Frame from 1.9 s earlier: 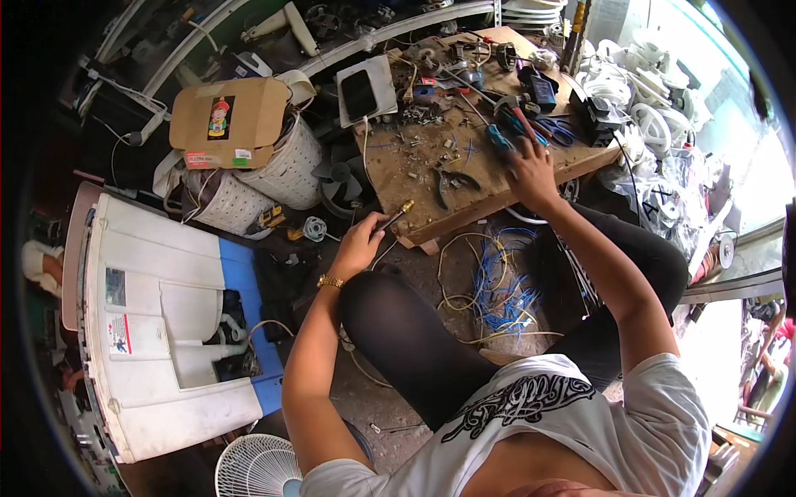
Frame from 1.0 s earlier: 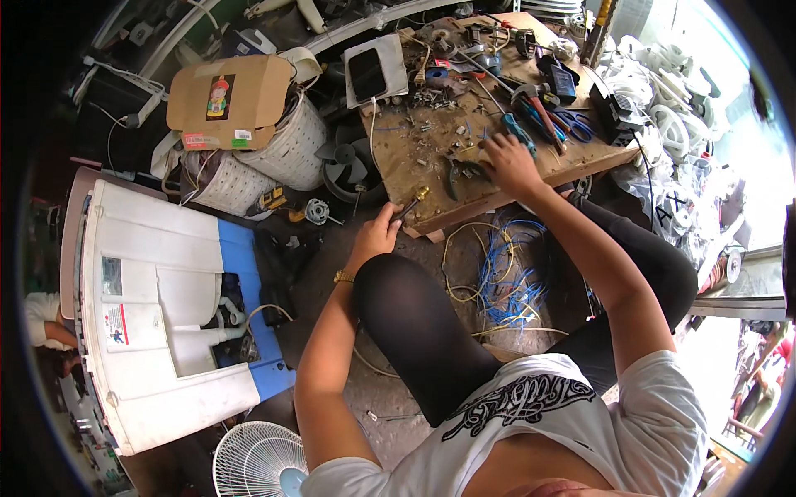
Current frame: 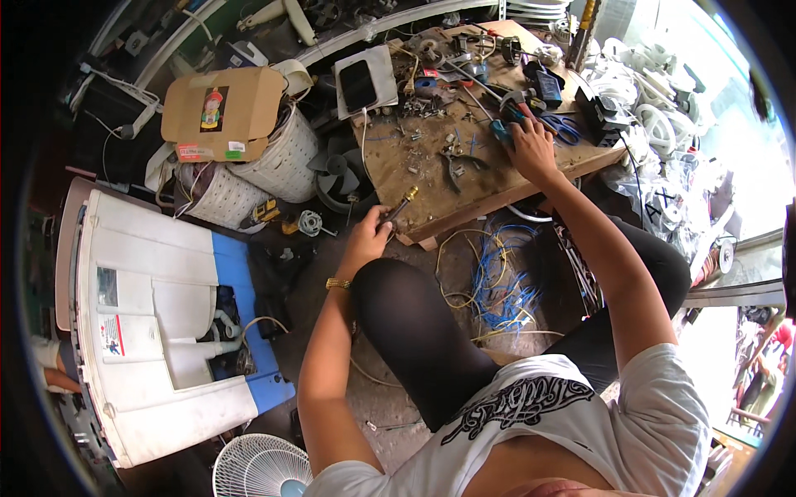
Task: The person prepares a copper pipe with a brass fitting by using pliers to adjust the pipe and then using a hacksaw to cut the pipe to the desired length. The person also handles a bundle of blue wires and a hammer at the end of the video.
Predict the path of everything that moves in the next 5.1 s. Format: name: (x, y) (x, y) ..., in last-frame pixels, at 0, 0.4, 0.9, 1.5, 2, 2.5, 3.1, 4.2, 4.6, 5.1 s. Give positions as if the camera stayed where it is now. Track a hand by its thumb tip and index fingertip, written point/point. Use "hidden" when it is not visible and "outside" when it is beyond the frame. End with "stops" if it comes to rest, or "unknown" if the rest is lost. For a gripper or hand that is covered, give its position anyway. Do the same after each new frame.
copper pipe with brass fitting: (377, 227) (343, 128) (366, 126) (369, 133) (396, 122) (422, 134) (431, 143) (425, 178) (425, 176) (438, 183)
orange-handled pliers: (525, 121) (525, 121) (525, 121) (522, 105) (542, 56) (580, 123) (542, 204) (524, 166) (528, 165) (541, 183)
left hand: (390, 224)/(387, 211) (350, 113)/(345, 98) (380, 114)/(375, 99) (390, 118)/(382, 107) (415, 116)/(410, 96) (444, 128)/(440, 109) (460, 133)/(452, 119) (489, 158)/(492, 140) (493, 160)/(498, 142) (506, 175)/(511, 159)
right hand: (509, 144)/(512, 127) (537, 121)/(530, 106) (517, 128)/(519, 127) (518, 103)/(534, 105) (555, 97)/(548, 70) (568, 166)/(544, 125) (531, 193)/(512, 203) (525, 222)/(510, 181) (525, 221)/(514, 176) (531, 232)/(519, 190)

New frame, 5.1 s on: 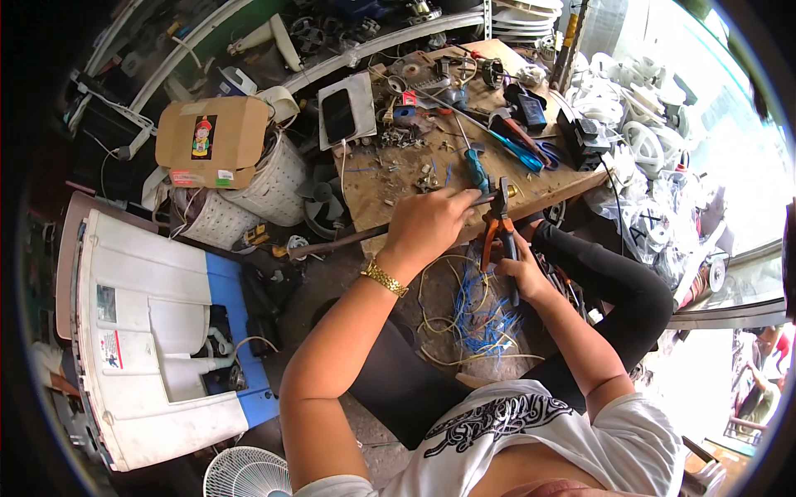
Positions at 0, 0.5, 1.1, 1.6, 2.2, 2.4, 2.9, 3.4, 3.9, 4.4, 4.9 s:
copper pipe with brass fitting: (400, 225) (390, 220) (384, 222) (384, 228) (392, 232) (403, 238) (406, 238) (406, 201) (407, 229) (410, 248) (404, 251)
orange-handled pliers: (500, 224) (493, 235) (488, 235) (485, 236) (491, 237) (492, 239) (484, 243) (504, 222) (505, 245) (491, 248) (490, 250)
left hand: (467, 215)/(473, 198) (453, 214)/(445, 208) (447, 212)/(441, 204) (442, 217)/(443, 204) (453, 223)/(458, 209) (469, 238)/(462, 217) (486, 218)/(451, 214) (523, 297)/(450, 240) (527, 326)/(490, 261) (521, 302)/(494, 257) (515, 301)/(491, 266)
right hand: (496, 268)/(487, 225) (505, 271)/(489, 241) (500, 268)/(485, 237) (501, 268)/(480, 235) (491, 273)/(485, 230) (491, 279)/(482, 232) (487, 292)/(488, 227) (497, 284)/(493, 241) (498, 301)/(493, 263) (471, 267)/(479, 251) (479, 272)/(484, 255)

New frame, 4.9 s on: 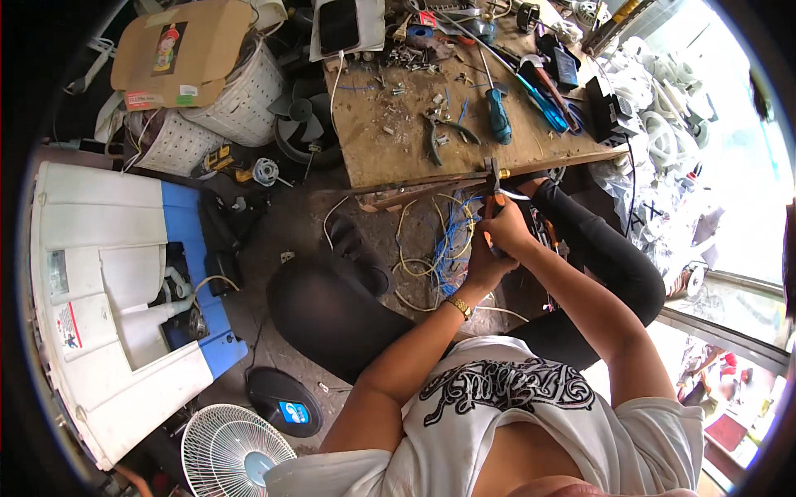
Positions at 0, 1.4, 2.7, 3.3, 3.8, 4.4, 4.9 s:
copper pipe with brass fitting: (398, 186) (430, 196) (418, 156) (409, 123) (405, 125) (394, 129) (389, 126)
orange-handled pliers: (496, 201) (532, 216) (561, 212) (575, 118) (551, 105) stops
left hand: (517, 263)/(494, 219) (463, 194)/(465, 183) (438, 151)/(440, 131) (424, 130)/(423, 110) (430, 125)/(436, 93) (430, 125)/(435, 92) (419, 120)/(418, 103)
right hand: (480, 223)/(487, 205) (518, 234)/(500, 210) (520, 233)/(507, 216) (523, 131)/(536, 98) (523, 138)/(520, 102) stops

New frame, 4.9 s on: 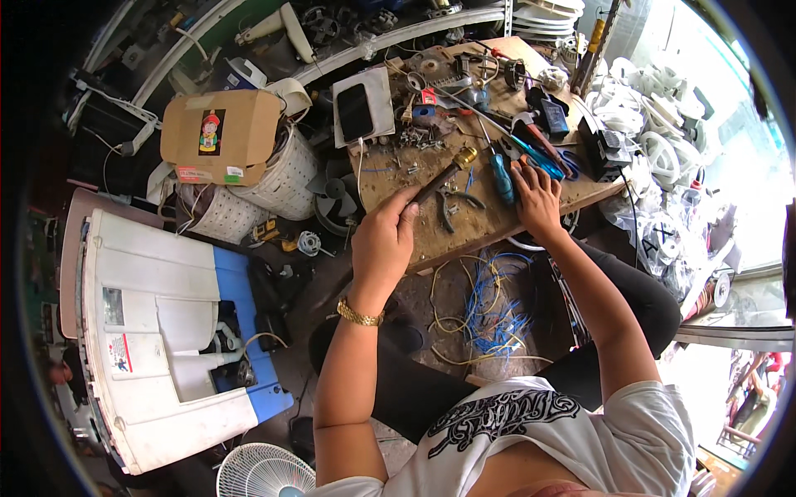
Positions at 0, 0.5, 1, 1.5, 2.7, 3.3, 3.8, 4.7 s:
copper pipe with brass fitting: (396, 214) (393, 213) (389, 217) (397, 217) (397, 230) (407, 234) (437, 227) (436, 223)
small dark cutting pliers: (453, 201) (453, 201) (455, 195) (474, 215) (480, 203) (488, 206) (489, 205) (510, 200)
left hand: (416, 206)/(415, 192) (413, 207)/(412, 190) (411, 208)/(409, 186) (422, 207)/(423, 185) (427, 218)/(434, 195) (440, 222)/(447, 198) (464, 220)/(463, 194) (452, 220)/(465, 187)
right hand: (522, 199)/(515, 167) (477, 207)/(480, 180) (451, 229)/(465, 191) (494, 223)/(465, 200) (474, 218)/(469, 187) (470, 224)/(471, 210) (482, 226)/(477, 205) (498, 218)/(496, 182)

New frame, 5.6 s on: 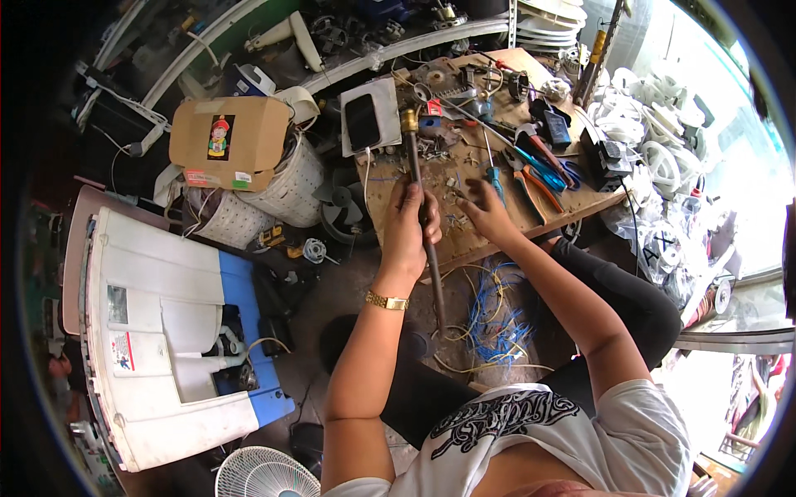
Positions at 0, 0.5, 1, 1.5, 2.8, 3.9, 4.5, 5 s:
copper pipe with brass fitting: (423, 217) (434, 209) (467, 217) (480, 231) (477, 236) (386, 285) (457, 255) (412, 256)
small dark cutting pliers: (470, 195) hidden hidden hidden (443, 223) stops
left hand: (415, 185)/(429, 183) (415, 189)/(420, 172) (445, 196)/(441, 184) (460, 193)/(456, 161) (471, 199)/(483, 185) (385, 262)/(390, 263) (471, 257)/(473, 235) (424, 257)/(424, 244)
right hand: (458, 203)/(469, 184) (471, 268)/(465, 261) (522, 279)/(510, 276) (517, 293)/(509, 287) (526, 314)/(529, 280) (629, 328)/(630, 320) (620, 339)/(616, 335) (632, 368)/(630, 367)

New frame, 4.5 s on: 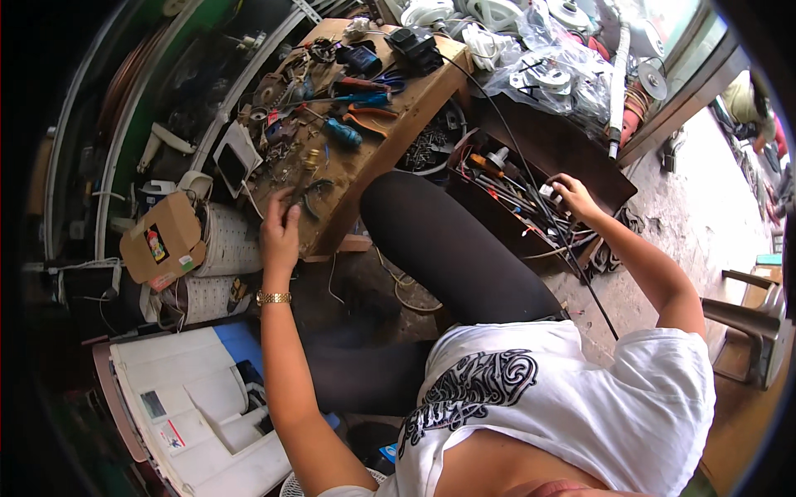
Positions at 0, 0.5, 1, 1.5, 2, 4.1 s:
copper pipe with brass fitting: (286, 214) (280, 237) (280, 236) (274, 256) (285, 238) (283, 179)
left hand: (297, 207)/(291, 191) (288, 231)/(285, 222) (291, 225)/(287, 217) (289, 234)/(285, 223) (296, 222)/(292, 224) (303, 158)/(292, 155)
right hand: (551, 185)/(547, 184) (597, 209)/(597, 209) (734, 214)/(736, 216) (712, 164)/(715, 164) (719, 158)/(720, 155) unknown

